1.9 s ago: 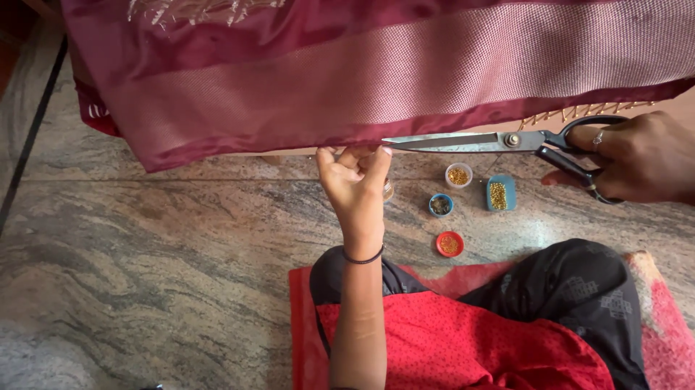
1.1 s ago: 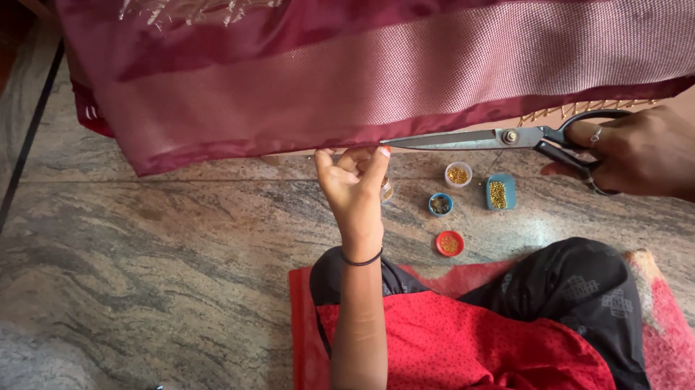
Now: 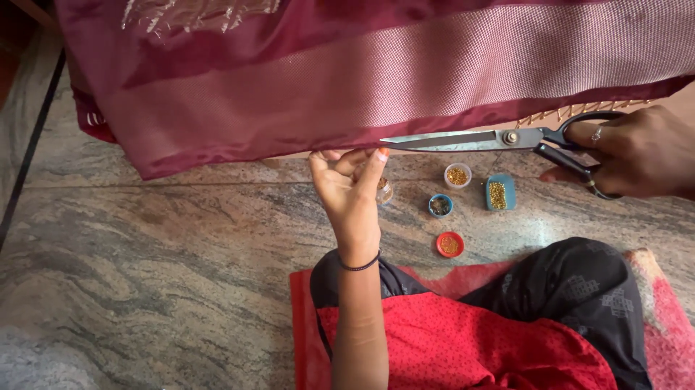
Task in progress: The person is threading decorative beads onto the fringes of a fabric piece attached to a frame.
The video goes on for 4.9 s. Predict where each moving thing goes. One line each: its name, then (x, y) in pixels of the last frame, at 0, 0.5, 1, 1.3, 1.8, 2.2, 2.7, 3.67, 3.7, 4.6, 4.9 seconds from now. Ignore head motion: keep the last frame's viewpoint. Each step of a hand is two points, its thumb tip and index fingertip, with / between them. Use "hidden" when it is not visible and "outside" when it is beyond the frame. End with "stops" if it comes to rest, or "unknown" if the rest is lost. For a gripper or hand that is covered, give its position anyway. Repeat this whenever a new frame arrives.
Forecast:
large black-handled scissors: (510, 139) (507, 133) (503, 138) (505, 138) (505, 138) (504, 139) (502, 137) (506, 140) (506, 139) (506, 136) (493, 141)
maroon silk saree: (347, 71) (358, 64) (362, 67) (363, 66) (364, 65) (361, 64) (361, 63) (359, 58) (358, 58) (363, 52) (360, 52)
left hand: (378, 152)/(342, 152) (377, 151)/(339, 153) (378, 154)/(339, 156) (379, 152)/(339, 157) (383, 152)/(341, 158) (382, 152)/(343, 159) (384, 151)/(346, 159) (375, 143)/(376, 138) (374, 144)/(375, 139) (371, 148)/(374, 144) (369, 150)/(370, 145)
right hand: (551, 184)/(565, 151) (583, 163)/(571, 139) (581, 161)/(567, 145) (568, 166)/(570, 151) (559, 176)/(566, 151) (571, 168)/(566, 146) (557, 170)/(562, 149) (564, 172)/(565, 149) (565, 170)/(564, 147) (549, 188)/(556, 147) (541, 182)/(543, 141)

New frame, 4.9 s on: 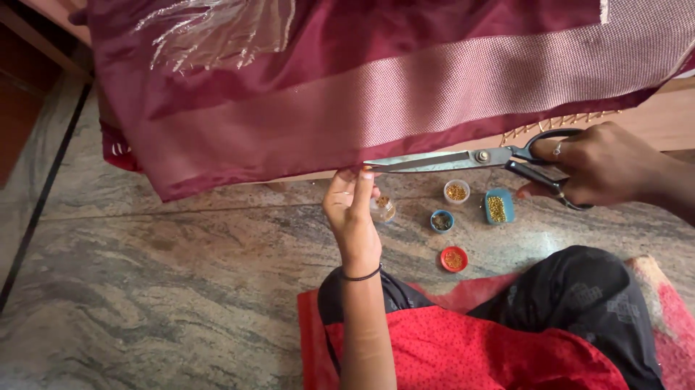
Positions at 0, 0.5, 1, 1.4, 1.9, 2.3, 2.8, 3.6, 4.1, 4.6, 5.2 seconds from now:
right hand: (531, 194)/(529, 155) (529, 194)/(529, 163) (531, 194)/(529, 161) (524, 198)/(528, 168) (526, 196)/(531, 170) (526, 196)/(528, 166) (522, 201)/(530, 170) (526, 189)/(529, 163) (523, 196)/(523, 161) (522, 194)/(527, 169) (519, 190)/(522, 165)

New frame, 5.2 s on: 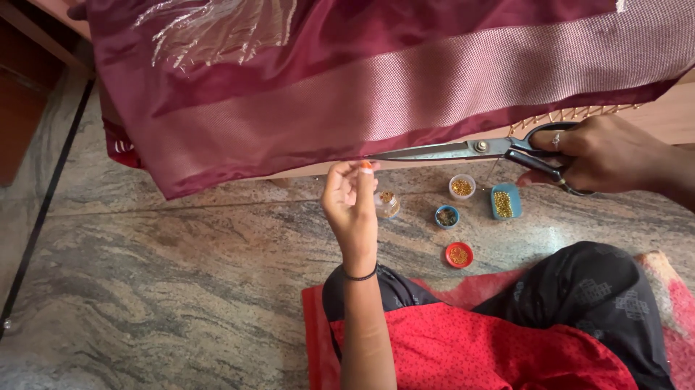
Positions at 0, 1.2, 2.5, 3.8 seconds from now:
right hand: (526, 183)/(530, 158) (519, 190)/(526, 165) (521, 191)/(526, 165) (512, 192)/(519, 169)

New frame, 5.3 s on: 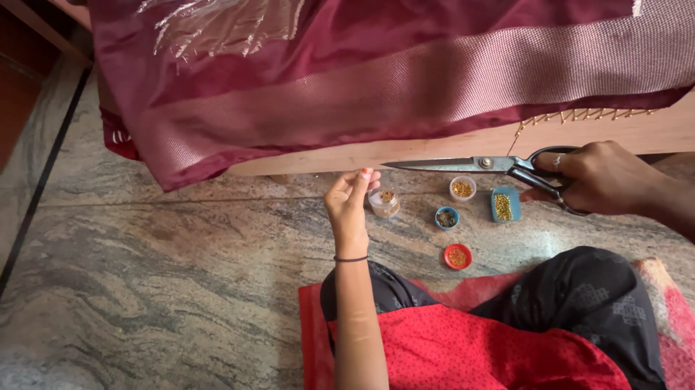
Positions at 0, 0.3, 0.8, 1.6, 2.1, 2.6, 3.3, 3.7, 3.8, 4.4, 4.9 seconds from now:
large black-handled scissors: (486, 164) (480, 168) (500, 281) outside stops
maroon silk saree: (361, 70) (361, 70) (361, 70) (361, 70) (361, 70) (361, 70) (357, 53) (364, 59) (362, 62) stops
needle with thread: (509, 149) (509, 149) (509, 149) (509, 149) (543, 237) (556, 240) (561, 184) (513, 155) (513, 155) stops
left hand: (363, 171)/(369, 172) (358, 162)/(359, 158) (377, 166)/(378, 159) (489, 180)/(480, 160) (522, 227)/(531, 223) (498, 233)/(510, 232) (500, 138)/(494, 134) (504, 144)/(507, 149) (503, 146)/(509, 150) (506, 152)/(516, 154) (505, 154)/(515, 156)
right hand: (535, 194)/(533, 170) (519, 206)/(525, 177) (532, 321)/(526, 292) (550, 342)/(553, 335) (538, 243)/(507, 252) (623, 211)/(606, 203) (559, 187)/(559, 189) (514, 163)/(512, 158) (515, 158)/(515, 155) (514, 165)/(515, 157) (515, 168)/(517, 161)

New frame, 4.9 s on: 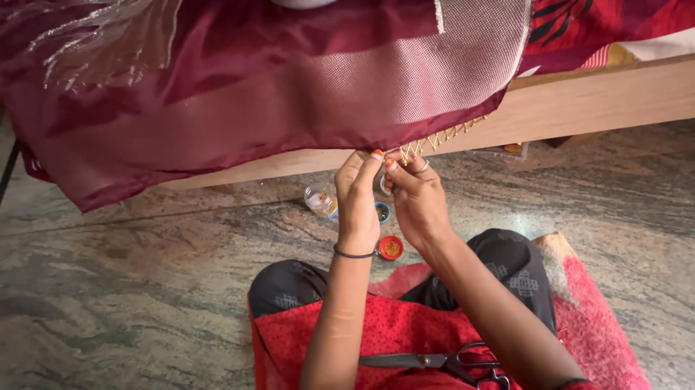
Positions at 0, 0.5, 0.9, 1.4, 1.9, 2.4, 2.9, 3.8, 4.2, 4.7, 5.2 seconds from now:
needle with thread: (383, 159) (383, 158) (381, 145) (388, 151) (392, 140) (394, 160) (392, 161) (390, 159) (387, 156) (387, 152) (387, 136)
right hand: (392, 164)/(392, 158) (392, 168)/(390, 163) (401, 170)/(399, 163) (402, 166)/(400, 156) (395, 160)/(392, 154) (401, 167)/(398, 161) (398, 170)/(395, 163) (398, 167)/(395, 160) (392, 165)/(388, 160) (394, 162)/(393, 157) (396, 135)/(403, 130)

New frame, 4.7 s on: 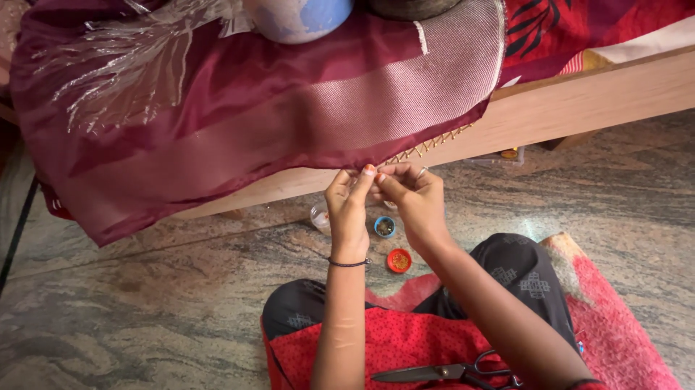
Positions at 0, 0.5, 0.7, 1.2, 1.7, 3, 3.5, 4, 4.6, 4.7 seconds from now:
needle with thread: (377, 168) (375, 152) (455, 107) (630, 127) (616, 131) (395, 145) stops
left hand: (368, 168)/(372, 170) (372, 167)/(376, 163) (368, 165)/(371, 165) (370, 171)/(368, 175) (374, 169)/(376, 170) (389, 175)/(386, 172) stops
right hand: (385, 176)/(383, 172) (384, 151)/(389, 146) (462, 90)/(470, 87) (666, 122)/(678, 125) (628, 135)/(643, 127) (416, 155)/(392, 148) (416, 157)/(384, 149) stops

